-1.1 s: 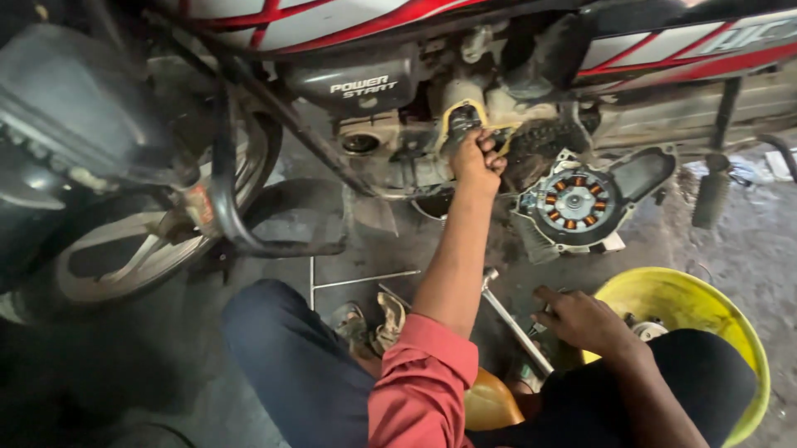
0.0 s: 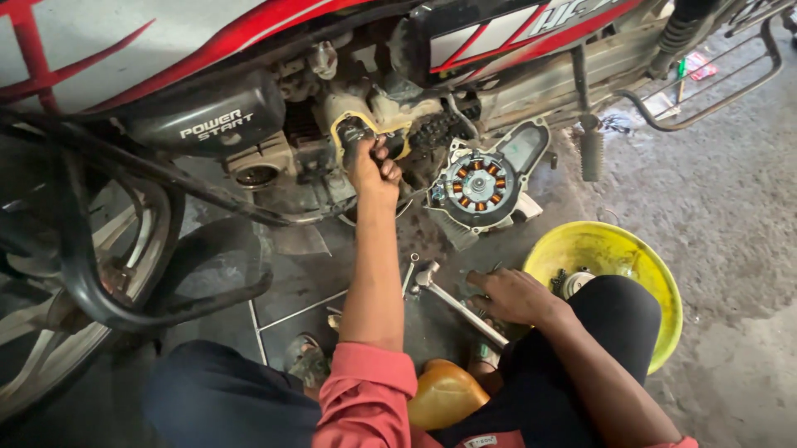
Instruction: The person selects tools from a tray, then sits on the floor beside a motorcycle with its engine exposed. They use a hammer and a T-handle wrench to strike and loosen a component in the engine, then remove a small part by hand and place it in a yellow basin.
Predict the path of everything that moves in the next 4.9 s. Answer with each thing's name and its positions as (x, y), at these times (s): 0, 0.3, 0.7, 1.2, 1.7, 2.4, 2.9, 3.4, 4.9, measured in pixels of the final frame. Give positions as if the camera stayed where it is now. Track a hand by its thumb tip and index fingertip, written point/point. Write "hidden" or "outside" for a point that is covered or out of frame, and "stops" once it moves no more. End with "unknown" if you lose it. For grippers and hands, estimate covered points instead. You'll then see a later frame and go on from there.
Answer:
dirty beige cloth rag: (334, 319) (334, 319) (334, 319) (334, 319) (334, 319) (338, 357) (347, 345) hidden (393, 204)
left hand: (372, 139)/(378, 144) (423, 227)/(424, 230) (517, 325)/(504, 301) outside (680, 424)/(685, 419) (324, 395)/(330, 381) (352, 338)/(354, 325) (361, 291)/(359, 278) (287, 310)/(281, 281)
right hand: (474, 301)/(470, 278) (468, 261)/(460, 268) (455, 262)/(447, 280) (465, 257)/(457, 281) (681, 339)/(664, 343) (654, 370)/(667, 358) (579, 320)/(588, 299) (365, 306)/(355, 271) (398, 191)/(383, 181)

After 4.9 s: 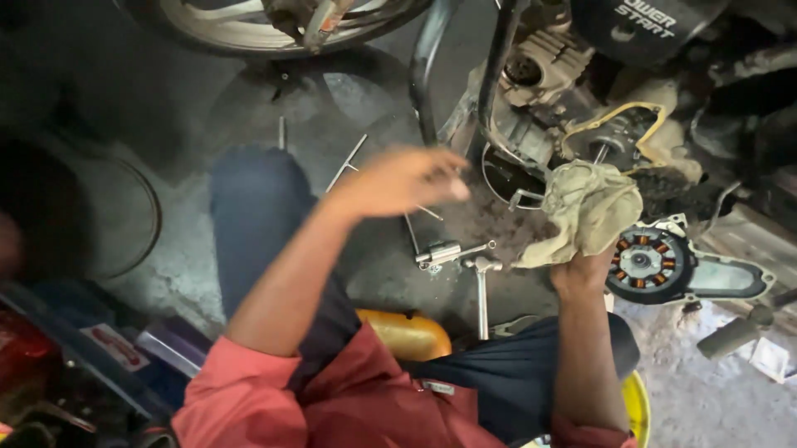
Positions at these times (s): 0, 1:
dirty beige cloth rag: (585, 212) (443, 187)
left hand: (459, 192)/(464, 168) (438, 211)/(439, 161)
right hand: (597, 208)/(589, 188) (533, 152)/(530, 138)

